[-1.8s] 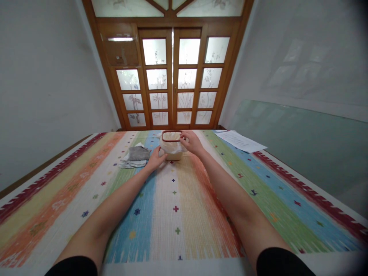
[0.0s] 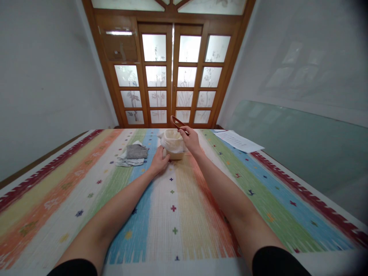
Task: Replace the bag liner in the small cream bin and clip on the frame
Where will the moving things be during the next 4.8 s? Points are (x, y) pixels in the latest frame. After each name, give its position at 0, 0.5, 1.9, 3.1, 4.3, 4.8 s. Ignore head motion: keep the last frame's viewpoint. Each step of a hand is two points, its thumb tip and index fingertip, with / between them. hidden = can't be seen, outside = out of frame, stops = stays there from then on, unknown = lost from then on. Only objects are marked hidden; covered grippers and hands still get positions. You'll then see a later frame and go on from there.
brown rectangular bin frame: (179, 125) (166, 129) (127, 146) (136, 151) (136, 148) (136, 148)
left hand: (169, 156)/(168, 147) (148, 129)/(152, 131) (123, 149)/(123, 147) (127, 148)/(128, 146) (125, 149)/(126, 147) (134, 145)/(135, 144)
right hand: (180, 130)/(178, 131) (166, 140)/(164, 140) (192, 144)/(190, 146) (192, 145)/(190, 146) (189, 146)/(188, 146) (192, 135)/(186, 135)

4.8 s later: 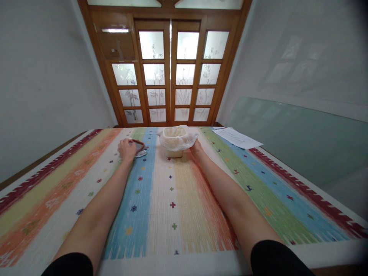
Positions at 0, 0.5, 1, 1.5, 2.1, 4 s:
white plastic bag liner: (176, 140) (176, 138) (173, 136) (167, 142) (173, 142) (171, 144)
left hand: (134, 144)/(134, 143) (160, 145)/(162, 138) (148, 134)/(151, 132) (159, 138)/(159, 137) (160, 138)/(159, 135) (160, 141)/(158, 144)
right hand: (190, 132)/(184, 133) (193, 124)/(187, 127) (185, 123)/(181, 120) (173, 139)/(170, 144) (183, 129)/(182, 131) (184, 137)/(188, 135)

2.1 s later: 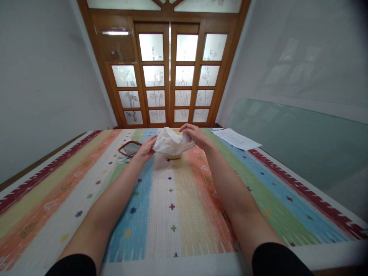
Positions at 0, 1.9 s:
left hand: (159, 139)/(158, 136) (160, 142)/(157, 145)
right hand: (183, 130)/(181, 132) (183, 138)/(187, 136)

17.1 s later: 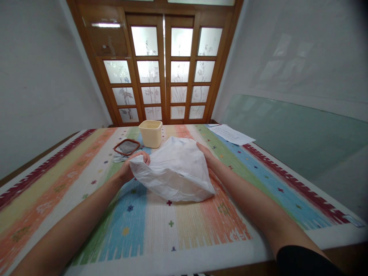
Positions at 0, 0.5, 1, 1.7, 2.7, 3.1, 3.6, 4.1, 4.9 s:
white plastic bag liner: (174, 170) (171, 164) (171, 163) (169, 158) (169, 164) (164, 161) (165, 160) (165, 154) (164, 149)
left hand: (144, 160)/(143, 163) (143, 158)/(143, 161) (142, 156)/(144, 159) (133, 145)/(141, 155) (144, 161)/(144, 160) (137, 152)/(138, 155) (132, 148)/(132, 154) (129, 148)/(131, 151) (126, 150)/(128, 147)
right hand: (195, 142)/(192, 146) (185, 142)/(184, 139) (187, 158)/(186, 157) (207, 131)/(197, 126) (187, 174)/(183, 165) (191, 166)/(188, 162) (193, 151)/(189, 154) (200, 152)/(196, 153) (200, 140)/(199, 142)

